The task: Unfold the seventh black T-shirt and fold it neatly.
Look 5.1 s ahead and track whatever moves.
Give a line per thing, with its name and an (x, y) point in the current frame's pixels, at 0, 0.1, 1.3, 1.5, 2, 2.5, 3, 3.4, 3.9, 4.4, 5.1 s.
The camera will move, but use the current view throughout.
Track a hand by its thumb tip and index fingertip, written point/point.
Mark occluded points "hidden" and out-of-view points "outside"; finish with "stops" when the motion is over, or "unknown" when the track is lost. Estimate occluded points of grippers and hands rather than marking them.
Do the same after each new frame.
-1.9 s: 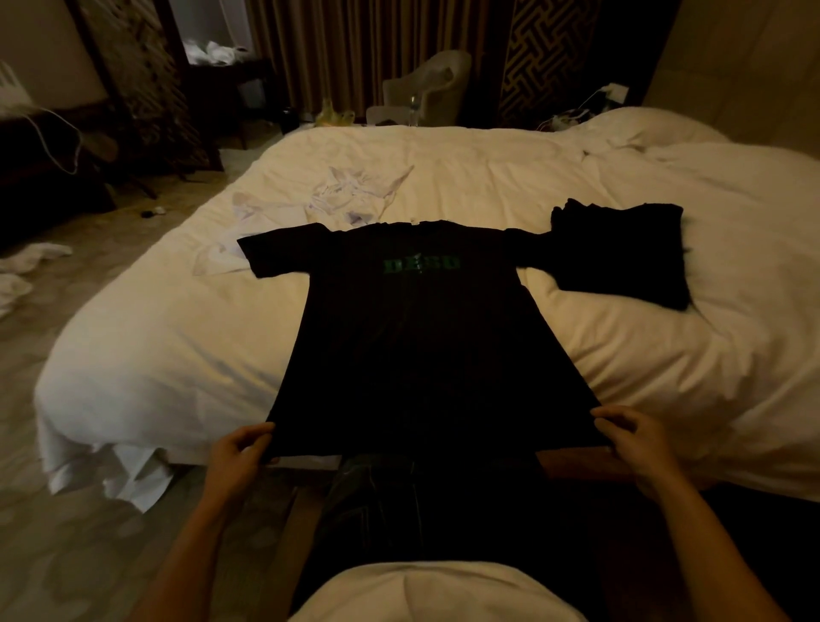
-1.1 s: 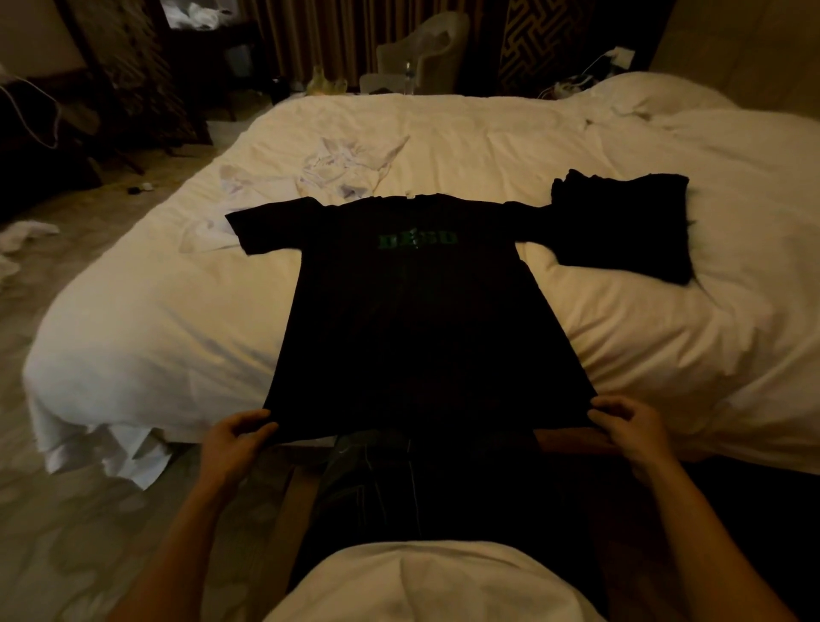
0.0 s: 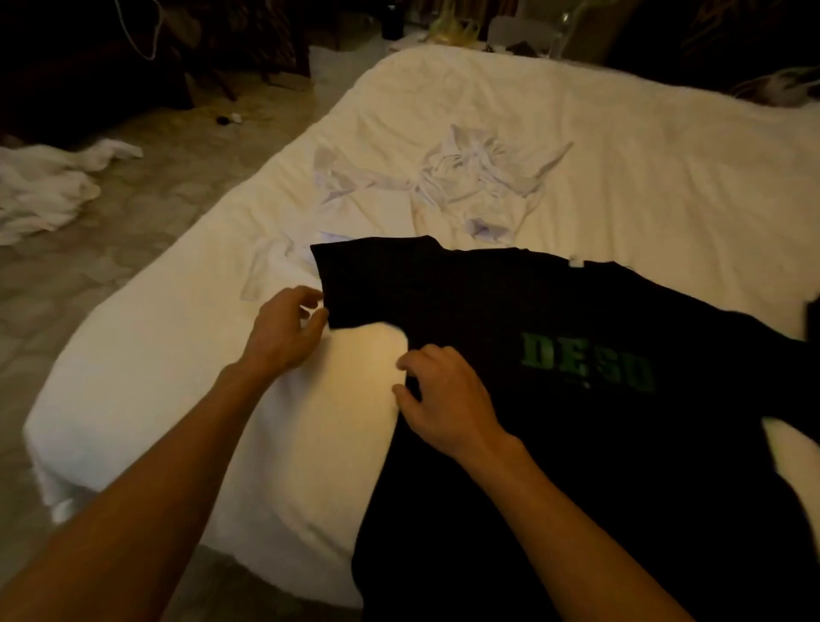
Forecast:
black T-shirt with green lettering: (577, 442) (562, 419) (588, 405) (594, 422) (585, 428) (574, 435) (563, 424) (601, 448) (617, 424) (593, 431) (542, 425)
left hand: (325, 310)/(319, 295) (323, 280)/(314, 265) (425, 190)/(425, 197) (521, 214)/(511, 219) (502, 304)/(492, 276) (580, 298)/(558, 275) outside/(818, 346) outside outside (614, 258)/(627, 249) (640, 334)/(629, 302)
right hand: (394, 383)/(395, 363) (363, 356)/(363, 336) (457, 288)/(461, 294) (524, 322)/(527, 333) (516, 346)/(518, 329) (638, 351)/(635, 343) outside outside outside (667, 340)/(667, 340) (650, 344)/(668, 318)

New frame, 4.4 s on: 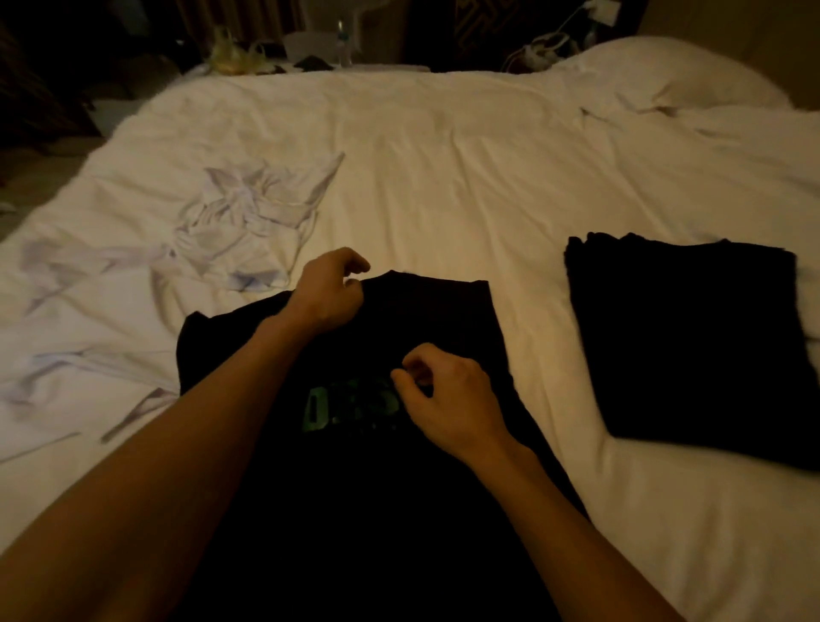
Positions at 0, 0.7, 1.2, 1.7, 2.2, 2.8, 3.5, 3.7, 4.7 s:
black T-shirt with green lettering: (372, 487) (365, 468) (365, 532) (358, 593) outside outside outside outside outside
left hand: (349, 285)/(365, 269) (421, 343)/(409, 311) (317, 479)/(306, 433) outside outside outside outside outside outside
right hand: (395, 369)/(399, 367) (429, 353)/(446, 316) (542, 542)/(553, 495) outside outside outside outside outside outside

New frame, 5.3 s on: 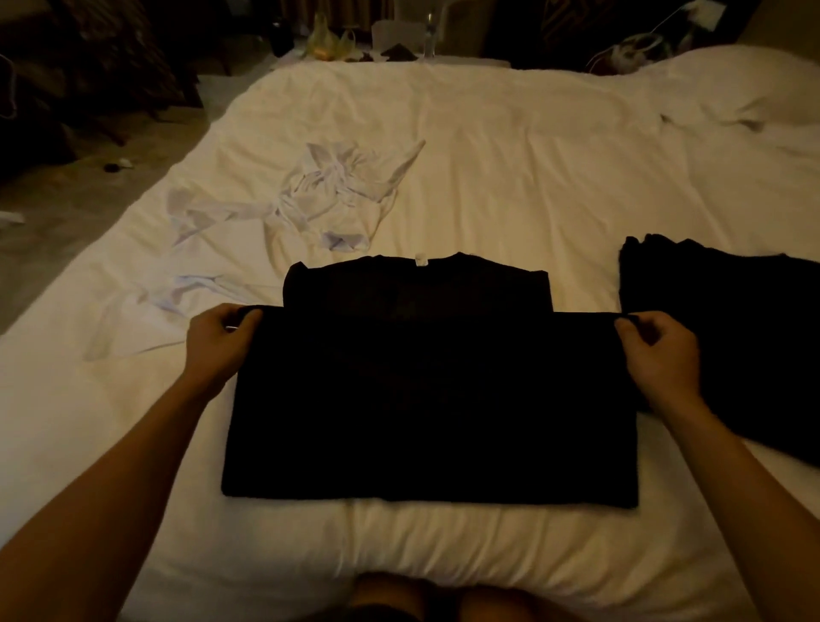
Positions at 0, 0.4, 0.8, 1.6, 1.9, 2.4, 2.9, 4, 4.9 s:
black T-shirt with green lettering: (429, 391) (425, 353) (421, 343) (426, 333) (426, 334) (430, 375) (438, 418) (394, 408) (436, 402)
left hand: (259, 309)/(262, 311) (294, 253)/(289, 258) (300, 252)/(282, 247) (259, 388)/(259, 400) (239, 393)/(250, 401) (214, 453)/(230, 450) (218, 503)/(229, 502) (281, 329)/(268, 343) (345, 286)/(339, 275)
right hand: (621, 317)/(621, 320) (571, 258)/(571, 264) (551, 256)/(561, 261) (579, 402)/(584, 423) (603, 403)/(601, 402) (636, 453)/(638, 444) (658, 505)/(662, 508) (242, 529)/(246, 477) (347, 456)/(356, 459)

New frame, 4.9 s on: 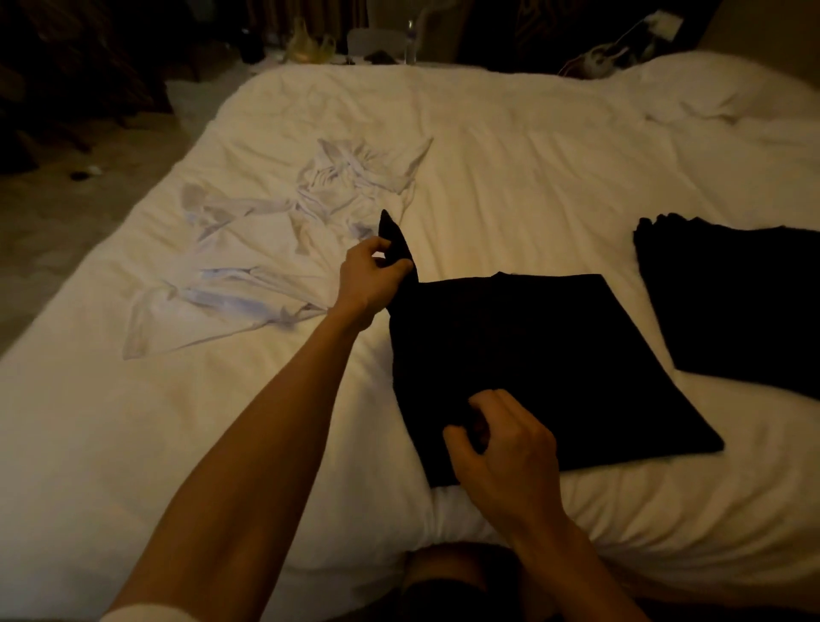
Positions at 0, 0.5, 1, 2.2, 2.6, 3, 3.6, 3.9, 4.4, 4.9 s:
black T-shirt with green lettering: (525, 365) (566, 369) (582, 379) (596, 412) (663, 420) outside (791, 407) outside (773, 299) (771, 300)
left hand: (411, 265)/(400, 255) (577, 254)/(566, 244) (624, 275)/(601, 270) (509, 483)/(500, 464) (577, 402)/(596, 398) outside (794, 270)/(807, 253) outside (717, 313)/(712, 303) (760, 309)/(727, 299)
right hand: (453, 421)/(464, 423) (664, 408)/(683, 423) (687, 433)/(705, 418) (721, 512)/(725, 447) outside outside outside outside outside outside

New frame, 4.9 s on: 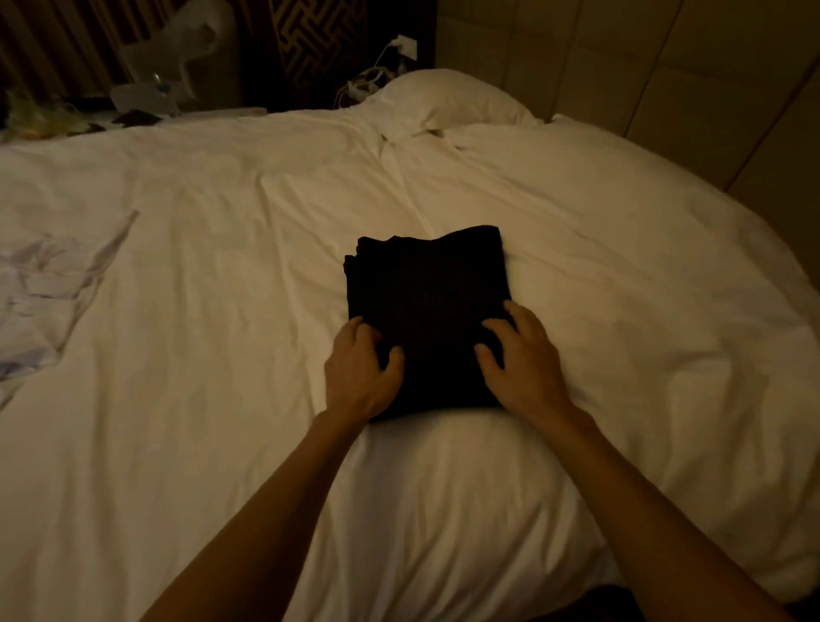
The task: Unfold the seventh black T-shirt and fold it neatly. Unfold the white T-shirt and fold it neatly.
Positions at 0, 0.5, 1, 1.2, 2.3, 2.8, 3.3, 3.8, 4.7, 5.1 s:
white T-shirt with cactus lettering and sun print: outside outside outside outside outside (32, 510) (156, 463) (173, 494) (163, 489) (153, 490)
left hand: (398, 346)/(380, 340) (414, 373)/(388, 336) (284, 404)/(256, 362) (136, 451)/(107, 410) outside outside outside outside outside/(110, 617) outside/(124, 552)
right hand: (479, 344)/(488, 320) (447, 372)/(476, 328) (335, 386)/(364, 327) (185, 446)/(214, 376) outside (33, 601)/(66, 586) (181, 399)/(201, 427) (263, 413)/(278, 400) (243, 577)/(220, 531) (187, 556)/(191, 543)

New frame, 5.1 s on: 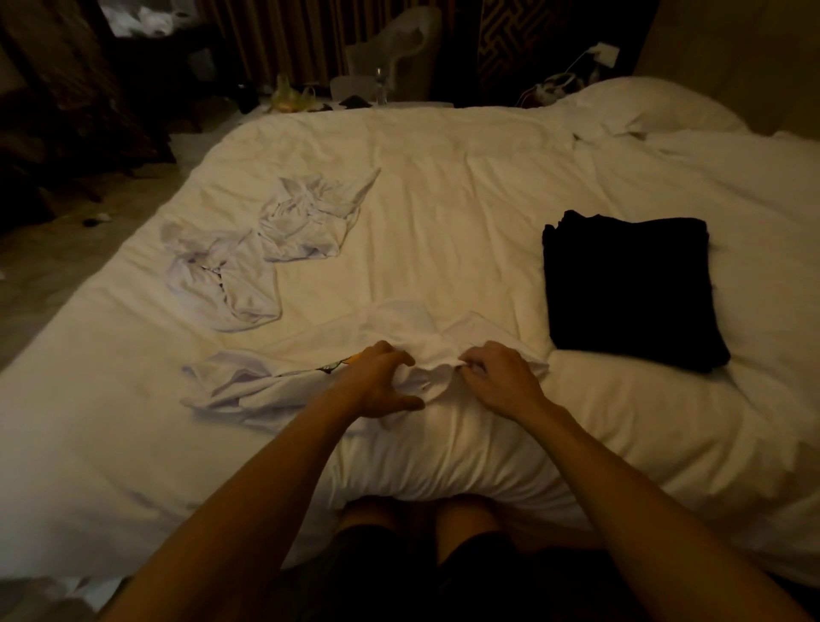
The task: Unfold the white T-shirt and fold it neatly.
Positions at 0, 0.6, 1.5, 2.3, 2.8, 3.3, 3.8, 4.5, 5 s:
white T-shirt with cactus lettering and sun print: (372, 359) (348, 390) (345, 364) (410, 368) (413, 336) (399, 330) (378, 317) (337, 232) (353, 403)
left hand: (421, 402)/(411, 361) (425, 338)/(414, 346) (386, 302)/(392, 296) (297, 222)/(322, 225) (294, 157)/(286, 173) (295, 170)/(297, 194) (236, 62)/(210, 71) unknown
right hand: (462, 368)/(459, 365) (439, 352)/(455, 359) (371, 398)/(372, 412) (505, 204)/(503, 215) (543, 99)/(544, 111) (514, 127)/(517, 141) (533, 3)/(536, 15) unknown

